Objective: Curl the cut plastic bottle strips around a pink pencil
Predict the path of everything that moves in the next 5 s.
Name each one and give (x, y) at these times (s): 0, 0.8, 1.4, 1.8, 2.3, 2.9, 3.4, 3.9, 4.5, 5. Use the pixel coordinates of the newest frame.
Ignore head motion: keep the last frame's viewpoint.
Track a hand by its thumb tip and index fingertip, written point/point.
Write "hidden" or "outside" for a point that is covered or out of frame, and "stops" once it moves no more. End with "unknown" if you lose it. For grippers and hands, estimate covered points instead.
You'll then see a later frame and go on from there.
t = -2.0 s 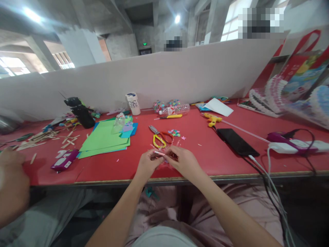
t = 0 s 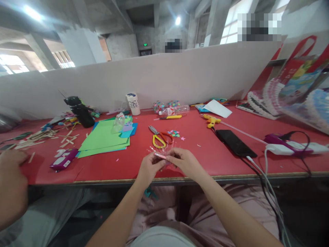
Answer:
pink pencil: (163, 157) (161, 157) (158, 145) (159, 132) (161, 138) (158, 136) (159, 138) stops
clear plastic bottle piece cut into strips: (164, 157) (163, 153) (160, 143) (160, 133) (160, 137) (157, 138) (158, 139) (157, 139) (159, 138) (158, 137)
left hand: (168, 160)/(165, 159) (161, 161)/(164, 159) (155, 151)/(158, 150) (157, 139)/(159, 140) (158, 142)/(158, 141) (158, 140)/(159, 141) (161, 139)/(160, 141) (160, 141)/(160, 142) (161, 140)/(161, 143) (161, 139)/(160, 141)
right hand: (167, 156)/(167, 160) (165, 157)/(166, 161) (161, 145)/(162, 147) (160, 131)/(162, 134) (163, 138)/(164, 141) (161, 135)/(162, 138) (162, 138)/(161, 140) stops

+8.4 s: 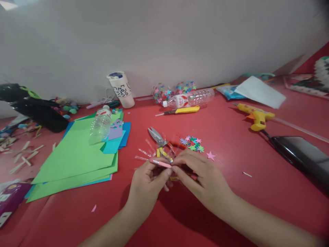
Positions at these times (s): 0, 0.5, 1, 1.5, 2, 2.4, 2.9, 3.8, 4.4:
right hand: (176, 167)/(173, 173) (174, 167)/(175, 173) (173, 166)/(175, 171) (172, 163)/(175, 168) (172, 164)/(175, 170) (174, 163)/(173, 170) (175, 167)/(173, 173) (175, 165)/(179, 178) (174, 165)/(178, 180)

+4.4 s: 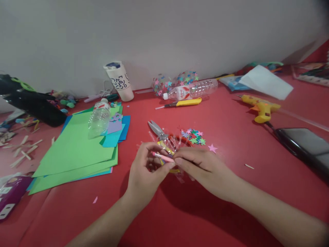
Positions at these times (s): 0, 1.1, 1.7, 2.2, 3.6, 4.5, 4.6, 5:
pink pencil: (169, 159) (173, 161) (179, 165) (178, 167) (179, 167) hidden hidden hidden
clear plastic bottle piece cut into strips: (168, 156) (169, 153) (173, 155) (173, 157) (175, 157) stops
left hand: (171, 161)/(165, 154) (172, 162)/(174, 157) (179, 169)/(177, 168) (179, 170)/(178, 167) (179, 171)/(177, 170) (179, 169)/(177, 168) (178, 168)/(178, 165) (175, 167)/(179, 161)
right hand: (175, 158)/(179, 172) (177, 157)/(179, 164) (181, 164)/(181, 170) (180, 164)/(185, 172) (184, 167)/(182, 170) (184, 164)/(182, 169) (183, 163)/(181, 168) (184, 162)/(188, 170)

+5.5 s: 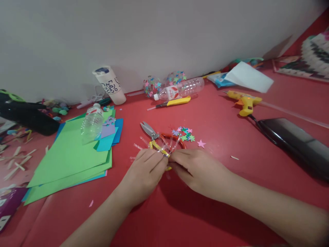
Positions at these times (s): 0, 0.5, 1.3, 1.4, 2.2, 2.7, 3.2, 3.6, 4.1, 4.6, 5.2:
pink pencil: hidden hidden hidden hidden hidden hidden hidden hidden (170, 156) (170, 153) (187, 133)
left hand: (165, 166)/(167, 163) (165, 165)/(167, 164) (165, 168)/(166, 169) (165, 169)/(166, 170) (165, 171)/(168, 170) (165, 172)/(168, 170) (165, 170)/(168, 168) (165, 169)/(168, 168) (163, 158)/(163, 153) (151, 156)/(155, 144) (146, 154)/(148, 141)
right hand: (174, 163)/(175, 170) (172, 163)/(168, 166) (170, 167)/(170, 169) (170, 168)/(171, 170) (169, 170)/(177, 174) (168, 170)/(176, 174) (168, 169)/(175, 171) (168, 168)/(173, 172) (169, 159)/(172, 160) (174, 154)/(165, 152) (180, 136)/(178, 138)

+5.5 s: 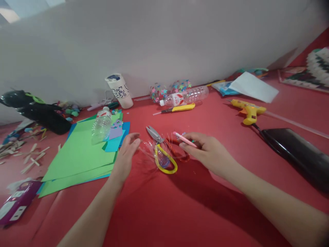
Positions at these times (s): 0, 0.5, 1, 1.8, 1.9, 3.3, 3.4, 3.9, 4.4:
pink pencil: (188, 142) (177, 177) (183, 167) (200, 146) (199, 147) (193, 155) (196, 152) (201, 136) (189, 145)
clear plastic bottle piece cut into strips: (163, 156) (165, 164) stops
left hand: (139, 140)/(141, 136) (150, 149)/(149, 138) (152, 153)/(152, 144) (152, 152)/(150, 141) (152, 152)/(150, 141) (152, 162)/(161, 144) (151, 159)/(159, 143) (140, 143)/(142, 151) (147, 147)/(149, 143)
right hand: (182, 146)/(178, 146) (185, 177)/(178, 180) (187, 169)/(182, 172) (189, 146)/(192, 154) (190, 146)/(190, 152) (188, 155)/(180, 148) (189, 151)/(179, 144) (191, 139)/(184, 136) (188, 148)/(182, 144)

